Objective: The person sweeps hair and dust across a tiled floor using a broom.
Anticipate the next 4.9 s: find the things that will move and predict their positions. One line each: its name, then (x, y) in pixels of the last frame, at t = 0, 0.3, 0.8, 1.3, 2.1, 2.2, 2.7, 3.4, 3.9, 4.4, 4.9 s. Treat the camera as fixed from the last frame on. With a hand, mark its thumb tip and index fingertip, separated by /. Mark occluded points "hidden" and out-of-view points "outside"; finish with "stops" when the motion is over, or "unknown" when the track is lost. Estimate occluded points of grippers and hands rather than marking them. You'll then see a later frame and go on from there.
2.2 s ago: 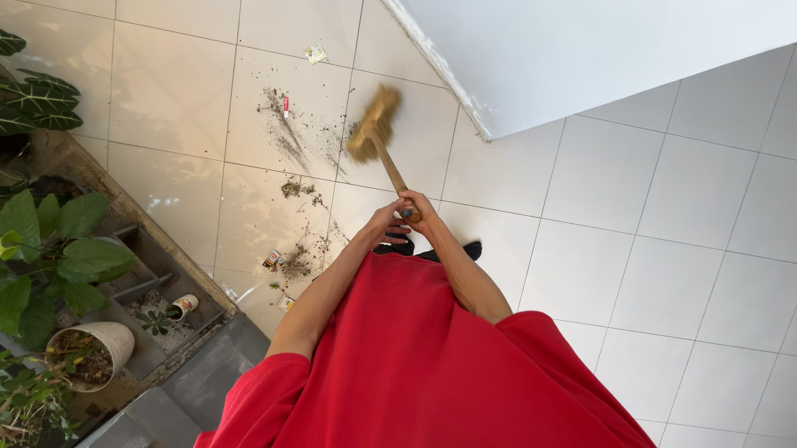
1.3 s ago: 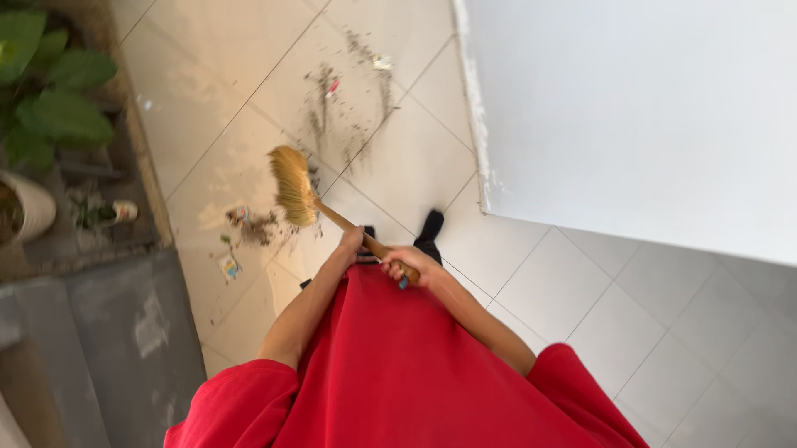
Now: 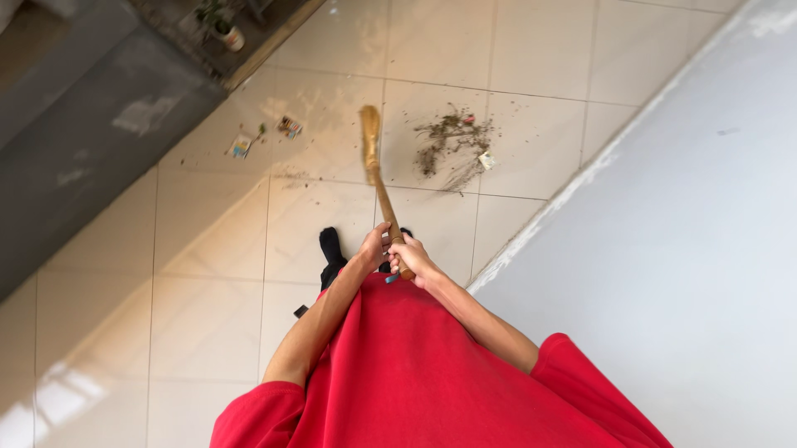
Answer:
straw broom with wooden handle: (376, 178) (333, 218) (440, 180) (328, 285) (353, 277) (372, 261) (283, 338) (281, 284) (304, 221) (105, 302) outside
pile of dust and hair: (448, 137) (448, 137) (450, 153) (476, 120) stops
left hand: (387, 221)/(396, 228) (383, 238)/(390, 246) (388, 255)/(395, 258) (341, 311)/(348, 308) (342, 332)/(353, 327) (339, 333)/(350, 326) (306, 338)/(323, 335) (302, 324)/(314, 314) (277, 272)/(288, 266) (173, 278)/(192, 271) (31, 299)/(48, 294)
right hand: (392, 249)/(391, 240) (376, 248)/(379, 251) (431, 237)/(434, 234) (352, 321)/(355, 321) (367, 313)/(368, 316) (371, 308)/(373, 309) (316, 362)/(317, 361) (313, 301)/(315, 301) (300, 256)/(302, 255) (173, 292)/(173, 290) (35, 304)/(33, 302)

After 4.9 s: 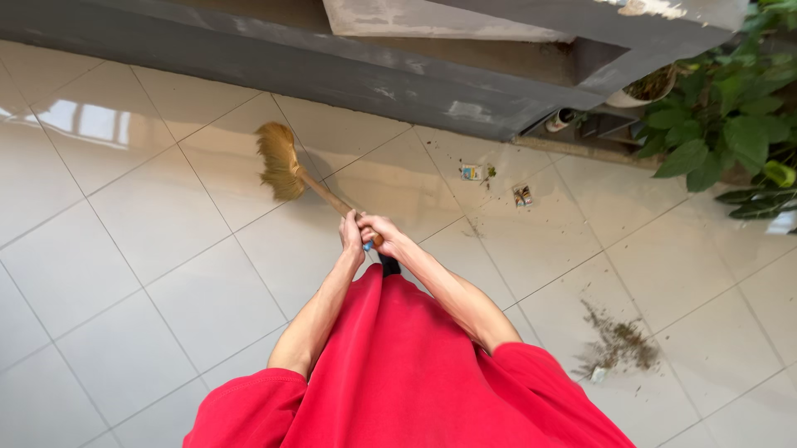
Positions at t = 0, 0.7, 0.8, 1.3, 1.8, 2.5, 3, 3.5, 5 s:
straw broom with wooden handle: (306, 180) (455, 180) (442, 178) (349, 128) (490, 175) (314, 152) (424, 183) (491, 203) (525, 246)
blue and yellow wrapper: (472, 172) (502, 190) (511, 196) (534, 250) stops
brown and white wrapper: (522, 195) (522, 195) (522, 195) (522, 195) (522, 187) (552, 244) stops
left hand: (352, 209)/(358, 213) (400, 200)/(403, 208) (399, 199)/(402, 206) (379, 170)/(388, 180) (436, 200)/(440, 211) (327, 184)/(341, 186) (413, 203)/(421, 213) (443, 224)/(449, 233) (535, 281)/(532, 282)
right hand: (356, 220)/(358, 218) (420, 206)/(420, 208) (407, 210)/(408, 211) (376, 168)/(378, 170) (453, 201)/(454, 202) (336, 199)/(338, 201) (429, 209)/(432, 211) (456, 242)/(458, 244) (546, 289)/(547, 292)

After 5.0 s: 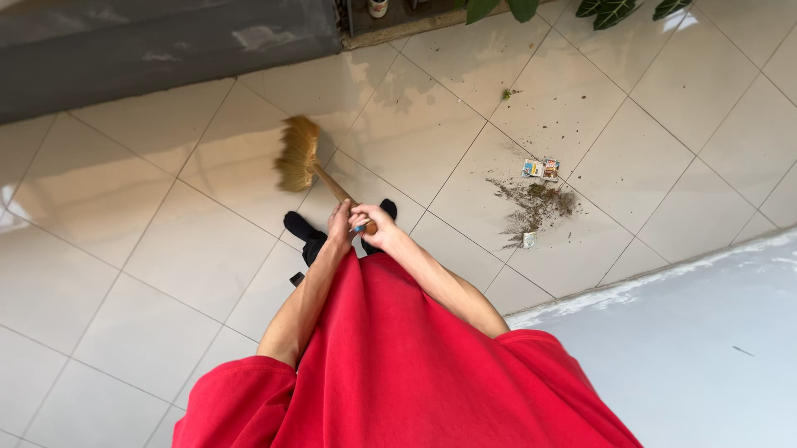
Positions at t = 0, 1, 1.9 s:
straw broom with wooden handle: (316, 171) (381, 277) (437, 283)
left hand: (348, 200)/(353, 201) (343, 328)/(353, 322) (408, 340)/(411, 332)
right hand: (351, 206)/(354, 207) (361, 316)/(362, 317) (439, 317)/(440, 316)

